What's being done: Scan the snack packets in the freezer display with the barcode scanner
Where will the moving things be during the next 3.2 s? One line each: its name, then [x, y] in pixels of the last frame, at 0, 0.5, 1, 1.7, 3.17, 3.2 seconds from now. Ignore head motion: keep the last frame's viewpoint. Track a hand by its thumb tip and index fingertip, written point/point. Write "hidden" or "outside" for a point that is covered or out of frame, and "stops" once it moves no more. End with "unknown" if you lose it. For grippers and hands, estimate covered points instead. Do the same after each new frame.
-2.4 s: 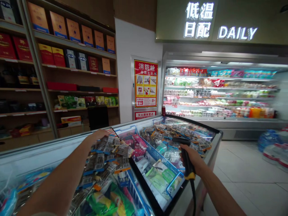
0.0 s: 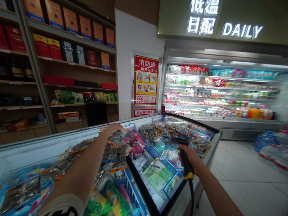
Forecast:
black and yellow barcode scanner: [184, 156] [197, 157] [198, 160] [182, 161] [186, 157] [186, 157]
clear snack packet with blue edge: hidden hidden [165, 137] [149, 134] [150, 137] [150, 137]
left hand: [124, 128]/[123, 129] [154, 133]/[152, 134] [165, 141]/[164, 139] [148, 141]/[148, 136] [148, 142]/[150, 141] [149, 143]/[151, 142]
right hand: [179, 145]/[179, 150] [192, 145]/[191, 149] [192, 147]/[191, 153] [175, 147]/[174, 154] [179, 144]/[178, 149] [179, 144]/[178, 149]

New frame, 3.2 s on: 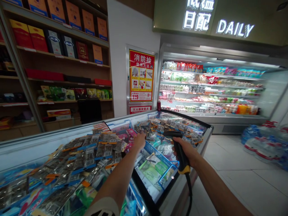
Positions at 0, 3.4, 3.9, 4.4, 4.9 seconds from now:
black and yellow barcode scanner: [180, 151] [169, 155] [172, 155] [181, 150] [181, 146]
clear snack packet with blue edge: [146, 133] [142, 129] [123, 130] [102, 131] hidden
left hand: [145, 139]/[146, 138] [140, 128]/[141, 128] unknown
right hand: [173, 138]/[172, 143] [161, 141]/[161, 148] [165, 141]/[165, 148] [175, 138]/[176, 144] [177, 135]/[177, 140]

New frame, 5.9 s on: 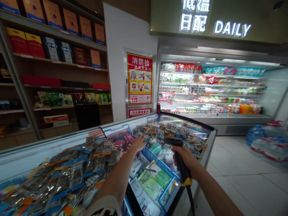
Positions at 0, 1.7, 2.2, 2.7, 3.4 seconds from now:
black and yellow barcode scanner: [180, 160] [176, 171] [175, 171] [176, 172] [178, 175]
clear snack packet with blue edge: [148, 141] [144, 134] stops
left hand: [146, 141]/[146, 141] [144, 137]/[143, 134] [143, 137]/[142, 134] unknown
right hand: [173, 147]/[173, 152] [166, 153]/[166, 162] [166, 153]/[166, 162] [167, 154]/[166, 164] [168, 156]/[168, 165]

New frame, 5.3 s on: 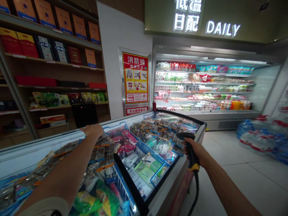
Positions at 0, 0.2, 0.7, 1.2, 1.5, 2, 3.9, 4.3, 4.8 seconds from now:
black and yellow barcode scanner: [190, 150] [197, 150] [213, 155] [191, 156] [183, 156] [162, 157] [166, 154] [167, 153] [180, 153]
clear snack packet with orange edge: hidden hidden [182, 141] [155, 139] [155, 143] [139, 143] hidden [86, 138] hidden
left hand: [104, 128]/[100, 128] [127, 126]/[125, 123] [185, 147]/[182, 140] [159, 141]/[155, 136] [156, 146]/[153, 143] [140, 138]/[138, 134] unknown
right hand: [184, 138]/[184, 144] [192, 138]/[191, 143] [206, 142]/[204, 146] [184, 143]/[183, 148] [177, 143]/[177, 148] [158, 144]/[157, 150] [161, 143]/[162, 147] [162, 142]/[162, 147] [175, 142]/[175, 146]

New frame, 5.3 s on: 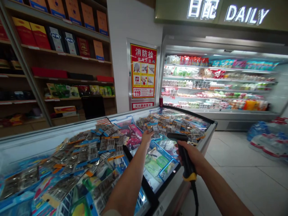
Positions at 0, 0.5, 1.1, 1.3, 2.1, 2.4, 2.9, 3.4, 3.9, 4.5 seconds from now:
black and yellow barcode scanner: [184, 155] [174, 160] [174, 160] [175, 160] [177, 163] [178, 163] [176, 157] [169, 154] [175, 151] [170, 157]
clear snack packet with dark contents: [150, 130] [148, 126] [147, 126] [147, 126] [147, 126] [147, 127] [142, 125] [142, 128] hidden hidden
clear snack packet with blue edge: hidden hidden hidden hidden hidden hidden hidden hidden [151, 138] [144, 131]
left hand: [155, 132]/[154, 131] [149, 129]/[148, 128] [147, 129]/[146, 128] unknown
right hand: [177, 141]/[177, 147] [168, 145]/[167, 151] [166, 145]/[166, 152] [168, 145]/[167, 151] [170, 146]/[168, 152] [170, 147]/[169, 153] [170, 143]/[169, 148] [164, 140]/[162, 146] [169, 138]/[169, 143] [164, 143]/[164, 149]

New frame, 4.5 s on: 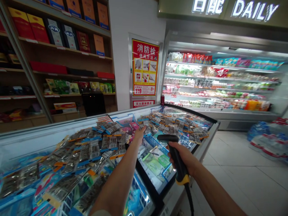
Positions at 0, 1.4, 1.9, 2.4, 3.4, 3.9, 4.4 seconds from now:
black and yellow barcode scanner: [176, 157] [177, 155] [175, 151] [181, 146] [199, 149] [190, 148] [180, 151]
clear snack packet with blue edge: hidden hidden hidden hidden hidden [158, 125] [152, 123]
right hand: [169, 142]/[168, 149] [169, 138]/[167, 145] [167, 134]/[166, 142] [172, 131]/[172, 137] [194, 137]/[193, 142] [185, 135]/[183, 140] [175, 136]/[174, 142]

